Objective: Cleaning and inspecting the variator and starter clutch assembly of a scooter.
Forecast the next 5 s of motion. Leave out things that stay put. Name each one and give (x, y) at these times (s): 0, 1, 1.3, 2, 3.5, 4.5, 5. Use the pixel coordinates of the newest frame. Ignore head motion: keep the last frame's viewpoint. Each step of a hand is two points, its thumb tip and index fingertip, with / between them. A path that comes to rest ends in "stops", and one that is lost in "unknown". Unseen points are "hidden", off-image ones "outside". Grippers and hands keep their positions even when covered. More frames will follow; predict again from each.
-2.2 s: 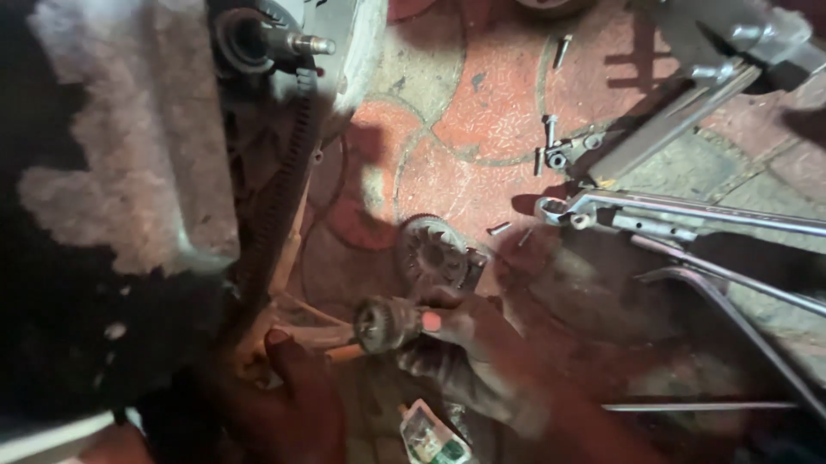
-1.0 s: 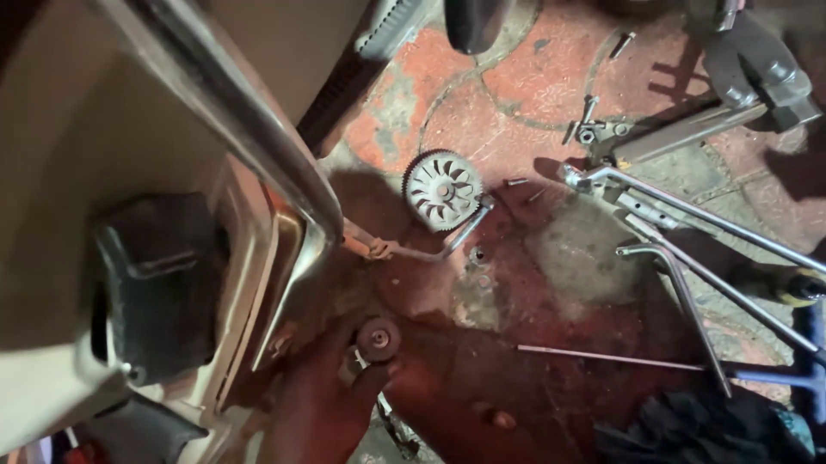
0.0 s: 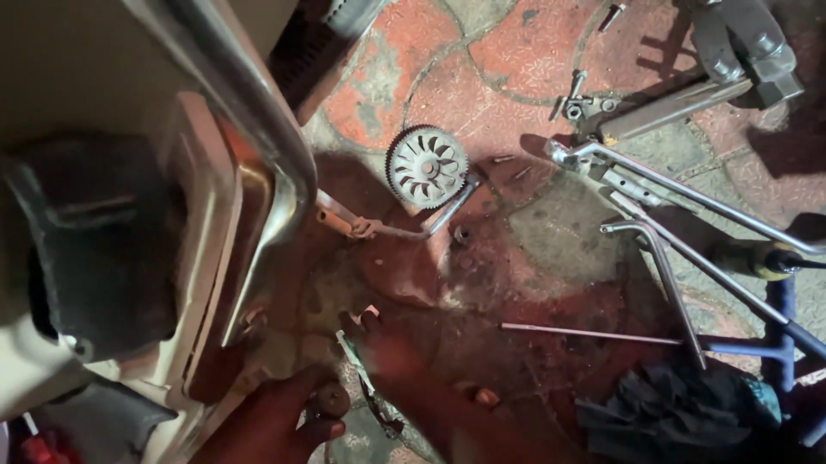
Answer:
small metal starter pinion gear assembly: (328, 401) (321, 407) (311, 402) outside hidden outside outside
left hand: (340, 428)/(342, 385) (335, 431)/(331, 397) (334, 424)/(318, 385) outside outside/(381, 449) outside outside
right hand: (364, 355)/(346, 314) (350, 357)/(328, 325) (370, 340)/(349, 320) outside outside outside outside

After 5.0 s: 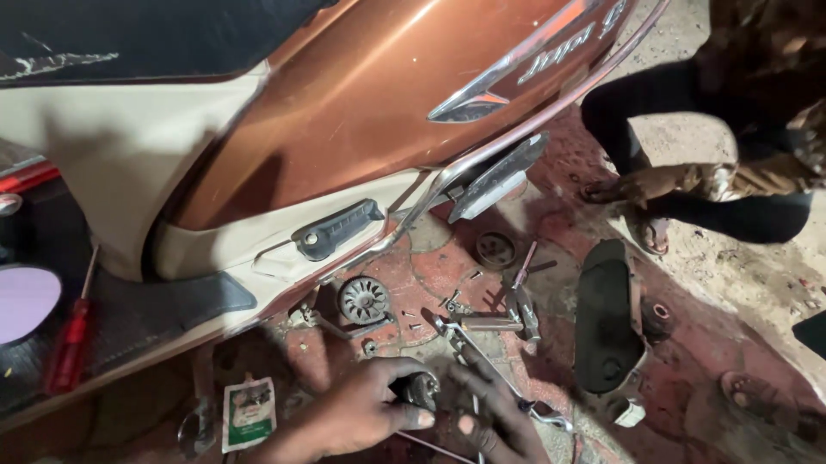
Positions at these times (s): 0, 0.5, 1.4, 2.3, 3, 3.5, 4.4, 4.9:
small metal starter pinion gear assembly: (416, 391) (414, 392) (409, 399) (411, 381) (414, 381) (424, 388) (398, 336) (437, 389)
left hand: (429, 423)/(436, 385) (425, 420)/(423, 383) (417, 425)/(411, 398) (388, 405)/(418, 357) (398, 400)/(417, 352) (405, 414)/(428, 358) (407, 358)/(398, 320) (430, 399)/(431, 365)
right hand: (464, 419)/(454, 371) (437, 441)/(442, 386) (453, 448)/(444, 417) (448, 437)/(449, 369) (462, 434)/(462, 370) (431, 441)/(447, 374) (479, 401)/(555, 336) (464, 410)/(455, 393)

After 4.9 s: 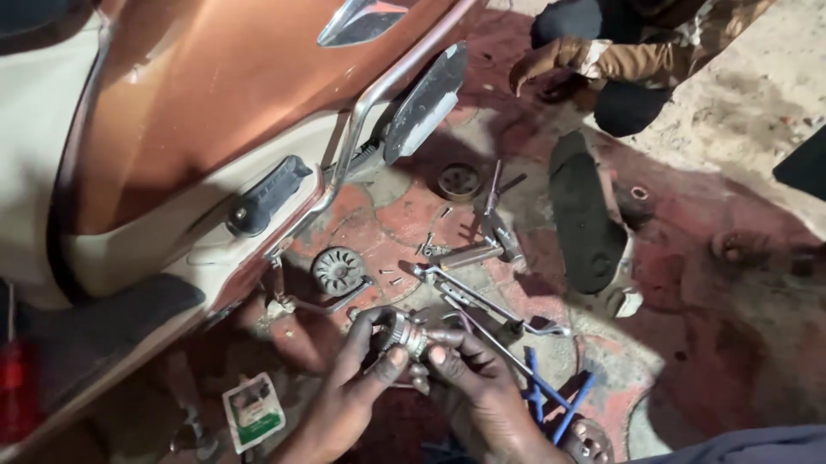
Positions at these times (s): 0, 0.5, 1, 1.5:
small metal starter pinion gear assembly: (408, 339) (414, 348) (421, 351) (420, 359)
left hand: (400, 352)/(400, 316) (407, 376)/(403, 326) (410, 378)/(400, 327) (407, 387)/(398, 335)
right hand: (438, 351)/(427, 337) (433, 364)/(434, 342) (442, 373)/(443, 340) (441, 380)/(446, 344)

